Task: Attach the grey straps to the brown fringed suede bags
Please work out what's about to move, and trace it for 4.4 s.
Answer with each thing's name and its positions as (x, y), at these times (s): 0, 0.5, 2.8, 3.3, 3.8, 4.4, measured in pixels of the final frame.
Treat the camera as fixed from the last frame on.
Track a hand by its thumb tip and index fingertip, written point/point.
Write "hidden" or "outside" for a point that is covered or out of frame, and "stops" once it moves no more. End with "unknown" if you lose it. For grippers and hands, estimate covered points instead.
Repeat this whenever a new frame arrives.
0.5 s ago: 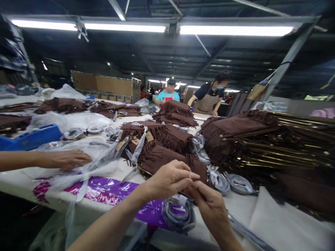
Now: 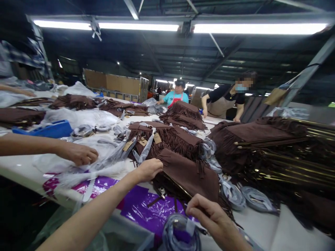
brown fringed suede bag: (186, 178) (186, 177) (187, 173) (188, 175) (190, 171) (186, 169)
left hand: (162, 170)/(161, 174) (162, 157)/(160, 163) unknown
right hand: (188, 209)/(190, 218) (178, 178)/(180, 185) (224, 190)/(219, 191) (223, 191)/(217, 190) (226, 193)/(218, 194) (224, 171)/(222, 175)

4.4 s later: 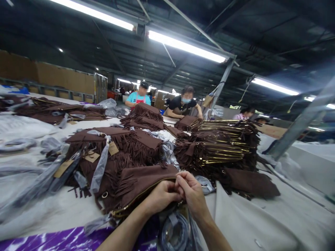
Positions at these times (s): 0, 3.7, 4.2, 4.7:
stack of brown fringed bags: (217, 153) (208, 145) (208, 141) (209, 134)
right hand: (177, 176)/(177, 180) (193, 155)/(190, 151) unknown

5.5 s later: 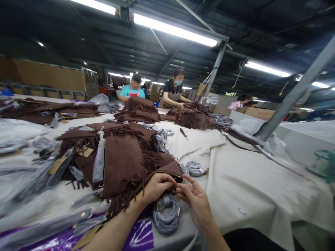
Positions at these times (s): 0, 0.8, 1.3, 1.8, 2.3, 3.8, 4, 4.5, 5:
brown fringed suede bag: (158, 169) (161, 169) (160, 170) (161, 172) (165, 176) (189, 205) (192, 202) (184, 213) (189, 218)
coiled grey strap: (166, 213) (168, 215) (168, 216) (168, 218) (167, 213) (192, 226) hidden hidden hidden
left hand: (175, 185)/(177, 186) (176, 187)/(177, 190) (174, 188)/(176, 192) (173, 189)/(175, 193) (156, 194)/(166, 184) (180, 184)/(178, 194) (184, 188)/(183, 199) (176, 189)/(176, 196) (154, 208)/(154, 212)
right hand: (183, 185)/(183, 177) (179, 187)/(179, 187) (178, 187)/(177, 188) (178, 189)/(175, 191) (173, 234)/(168, 213) outside (180, 207)/(176, 208) outside/(172, 238) outside

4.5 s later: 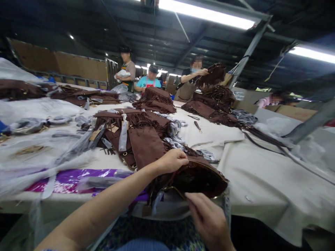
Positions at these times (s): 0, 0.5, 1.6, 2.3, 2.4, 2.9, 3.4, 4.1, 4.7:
brown fringed suede bag: (191, 178) (190, 175) (188, 175) (224, 171) (221, 172) (170, 139) (137, 117) stops
brown fringed suede bag: (147, 145) (147, 145) (147, 145) (147, 145) (147, 145) (147, 147) (148, 150) (148, 151) (155, 152)
left hand: (186, 162)/(186, 167) (168, 168)/(167, 172) (155, 211)/(174, 187) (208, 169)/(211, 171) (209, 167)/(211, 169) unknown
right hand: (188, 202)/(180, 192) (171, 193)/(166, 198) (185, 196)/(179, 200) (300, 158)/(295, 156) (320, 162)/(312, 154) unknown

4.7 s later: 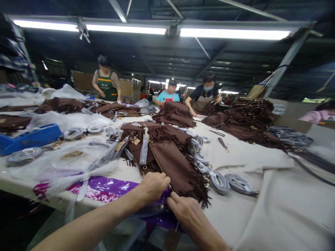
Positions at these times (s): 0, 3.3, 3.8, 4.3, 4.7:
brown fringed suede bag: (175, 169) (165, 172) stops

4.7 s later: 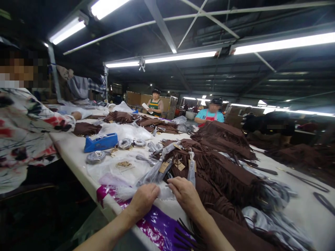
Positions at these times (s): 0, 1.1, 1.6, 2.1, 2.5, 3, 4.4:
brown fringed suede bag: (230, 230) (230, 230) (230, 230) outside outside outside (244, 248)
left hand: (155, 194)/(156, 197) (222, 229)/(227, 237) outside outside outside (256, 239)/(257, 245) outside

